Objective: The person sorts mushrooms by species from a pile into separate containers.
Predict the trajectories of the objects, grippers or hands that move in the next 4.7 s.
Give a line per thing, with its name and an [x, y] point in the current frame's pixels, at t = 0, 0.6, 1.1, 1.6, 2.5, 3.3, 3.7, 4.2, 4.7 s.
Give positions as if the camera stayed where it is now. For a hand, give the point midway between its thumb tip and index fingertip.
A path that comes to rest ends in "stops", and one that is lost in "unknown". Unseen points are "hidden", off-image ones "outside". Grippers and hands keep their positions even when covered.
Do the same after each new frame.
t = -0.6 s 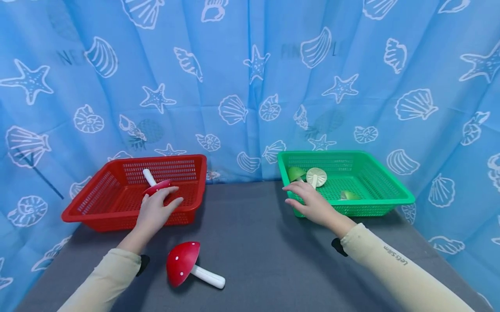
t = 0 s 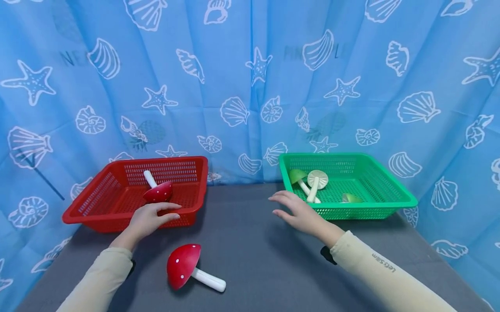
large red spotted mushroom with white stem: [191, 270] [191, 270] [191, 270] [191, 271] [216, 251] [228, 208] [220, 193] [207, 184] [194, 173]
right hand: [276, 206] [239, 234] [214, 250] [199, 271] [222, 256] [232, 214] [224, 201] [210, 189] [197, 179]

